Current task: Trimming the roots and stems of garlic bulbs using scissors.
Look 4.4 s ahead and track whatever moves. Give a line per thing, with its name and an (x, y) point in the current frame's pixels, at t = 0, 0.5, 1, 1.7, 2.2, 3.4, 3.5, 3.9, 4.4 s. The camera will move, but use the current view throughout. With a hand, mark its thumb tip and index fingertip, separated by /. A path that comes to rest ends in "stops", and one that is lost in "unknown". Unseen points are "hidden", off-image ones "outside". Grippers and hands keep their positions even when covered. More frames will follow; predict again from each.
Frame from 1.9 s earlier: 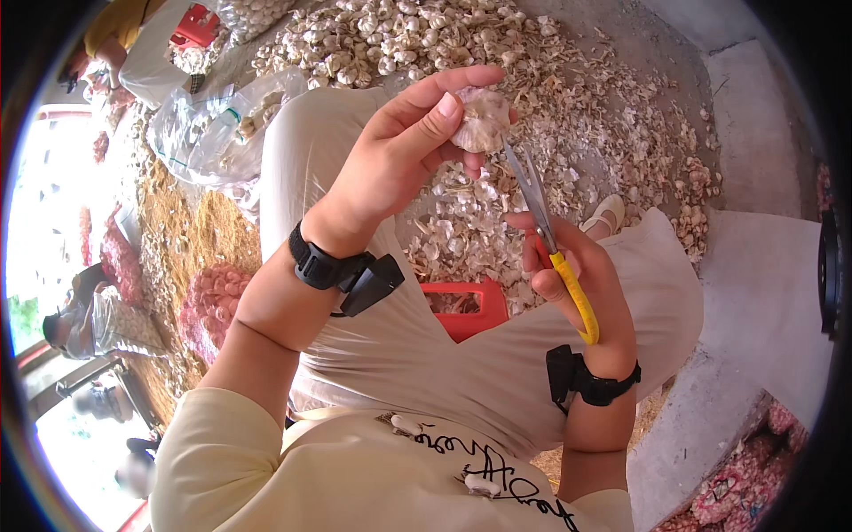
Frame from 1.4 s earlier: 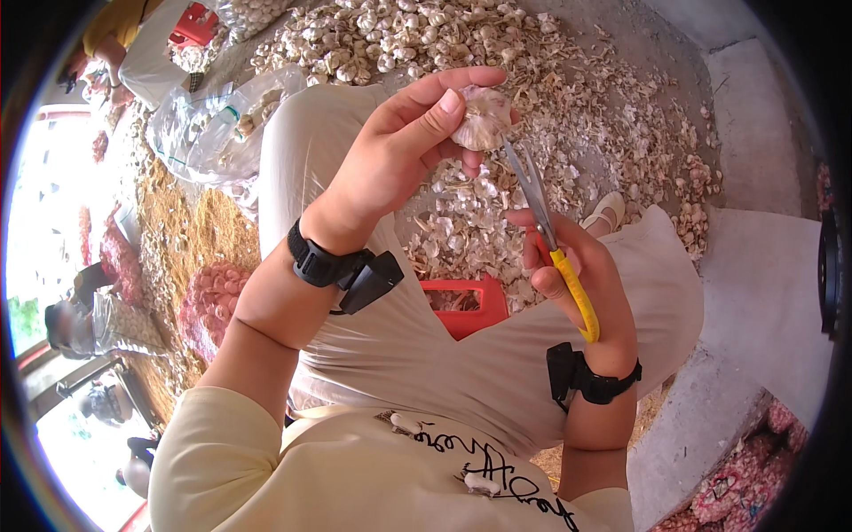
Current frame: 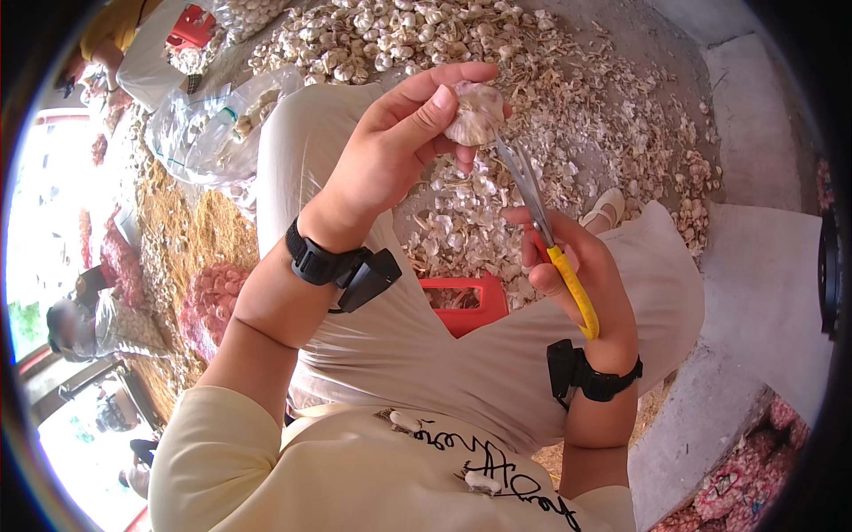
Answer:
scissors with yellow and red handles: (547, 235) (546, 238) (616, 224) (622, 193) (610, 205) (613, 183) (613, 180) stops
purple-tinged garlic bulb: (475, 113) (487, 127) (498, 120) (539, 186) (525, 162) (543, 181) (540, 182) (525, 161) (534, 169)
left hand: (444, 84)/(488, 71) (464, 102)/(501, 87) (487, 120)/(508, 83) (524, 162)/(550, 146) (499, 137)/(532, 124) (518, 164)/(553, 139) (515, 167)/(551, 140) (492, 152)/(536, 120) (527, 205)/(537, 137)
right hand: (524, 277)/(515, 219) (519, 278)/(512, 220) (543, 237)/(571, 181) (568, 198)/(594, 151) (552, 215)/(580, 163) (561, 192)/(586, 153) (561, 192)/(583, 155) (570, 183)/(593, 152) (580, 182)/(589, 152)

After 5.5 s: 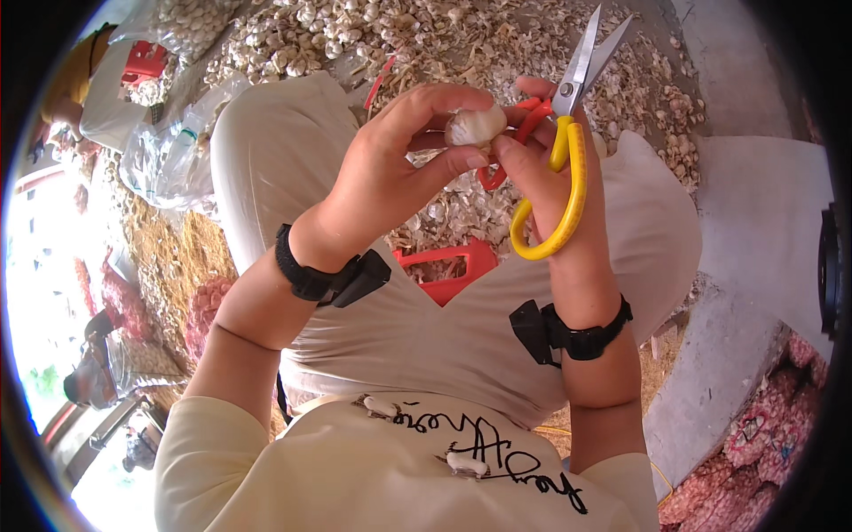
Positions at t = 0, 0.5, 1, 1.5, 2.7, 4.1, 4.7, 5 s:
scissors with yellow and red handles: (564, 109) (574, 107) (577, 105) (567, 108) (556, 108) (648, 112) (702, 131) (680, 107)
purple-tinged garlic bulb: (475, 126) (480, 127) (460, 118) (459, 106) (477, 121) hidden hidden hidden
left hand: (480, 156)/(486, 101) (473, 146)/(479, 94) (438, 98)/(476, 83) (446, 117)/(463, 67) (423, 92)/(425, 79) outside (446, 27)/(456, 10) (449, 27)/(458, 16)
right hand: (499, 142)/(525, 90) (515, 136)/(535, 91) (524, 130)/(538, 88) (509, 125)/(529, 85) (490, 146)/(515, 83) (616, 120)/(614, 87) (699, 144)/(693, 134) (679, 113)/(671, 115)

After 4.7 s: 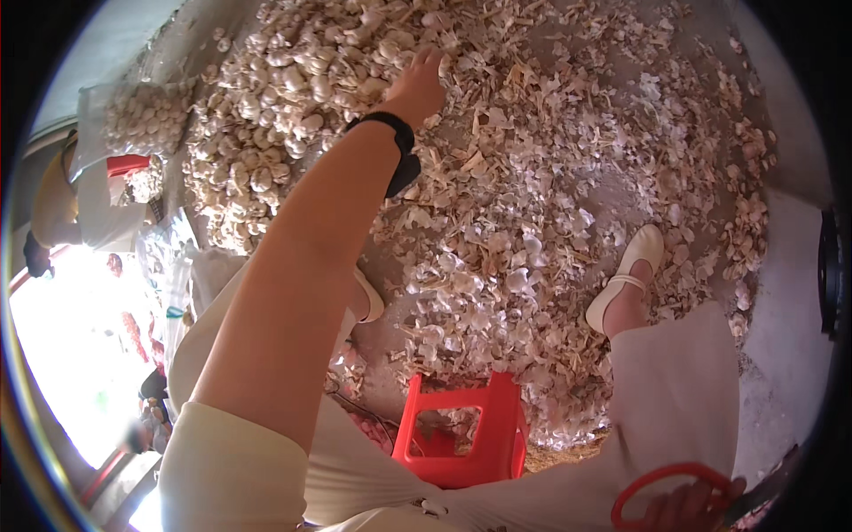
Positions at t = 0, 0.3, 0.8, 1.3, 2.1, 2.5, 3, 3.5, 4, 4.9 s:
scissors with yellow and red handles: (729, 511) (739, 471) outside outside outside (462, 502) (427, 522) (430, 516) (417, 528) outside
small cream-white garlic bulb: hidden (425, 49) (456, 325) outside outside (301, 527) (337, 530) (350, 515) (350, 525) outside
left hand: (430, 84)/(439, 51) (436, 78)/(446, 57) (400, 380)/(493, 209) outside/(418, 517) outside/(403, 509) outside/(282, 501) outside/(319, 515) (375, 525)/(320, 501) outside/(327, 510) outside
right hand: outside/(732, 484) outside/(732, 448) outside/(636, 523) outside outside (421, 510)/(444, 468) outside/(409, 486) (397, 528)/(413, 486) outside/(404, 494) outside

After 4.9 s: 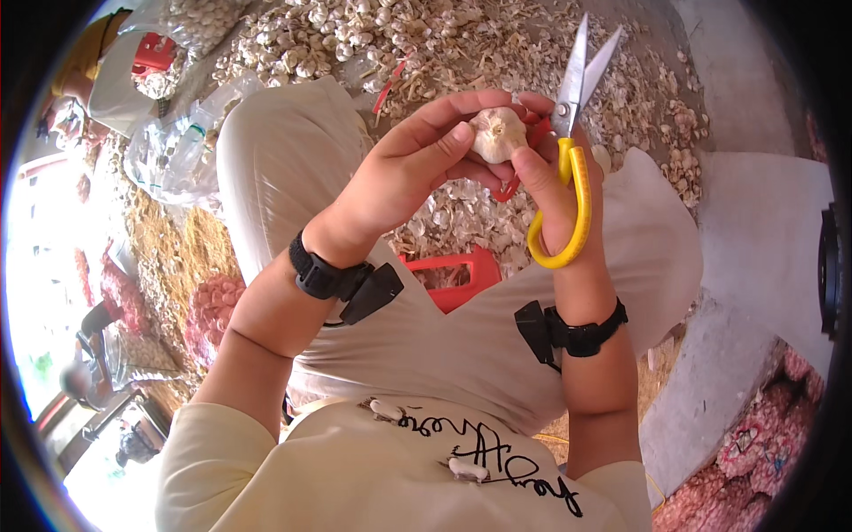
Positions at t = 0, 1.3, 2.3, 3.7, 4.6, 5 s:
scissors with yellow and red handles: (563, 128) (555, 156) (572, 162) (574, 142) (570, 124) (585, 128)
small cream-white garlic bulb: (497, 134) (490, 141) (497, 135) (498, 139) (503, 143) (519, 134)
left hand: (466, 120)/(506, 95) (507, 176)/(486, 110) (500, 165)/(488, 102) (500, 163)/(492, 106) (497, 162)/(502, 108) (484, 152)/(480, 134)
right hand: (517, 147)/(528, 100) (520, 158)/(539, 114) (520, 157)/(549, 115) (519, 150)/(550, 106) (523, 147)/(536, 107) (528, 147)/(551, 101)

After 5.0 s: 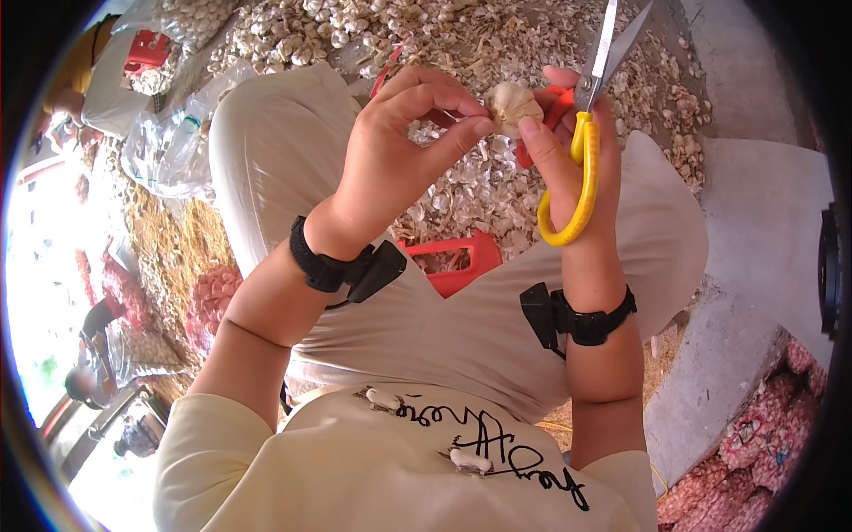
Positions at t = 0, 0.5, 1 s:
right hand: (525, 122)/(548, 76) (511, 128)/(552, 78) (506, 131)/(545, 78)

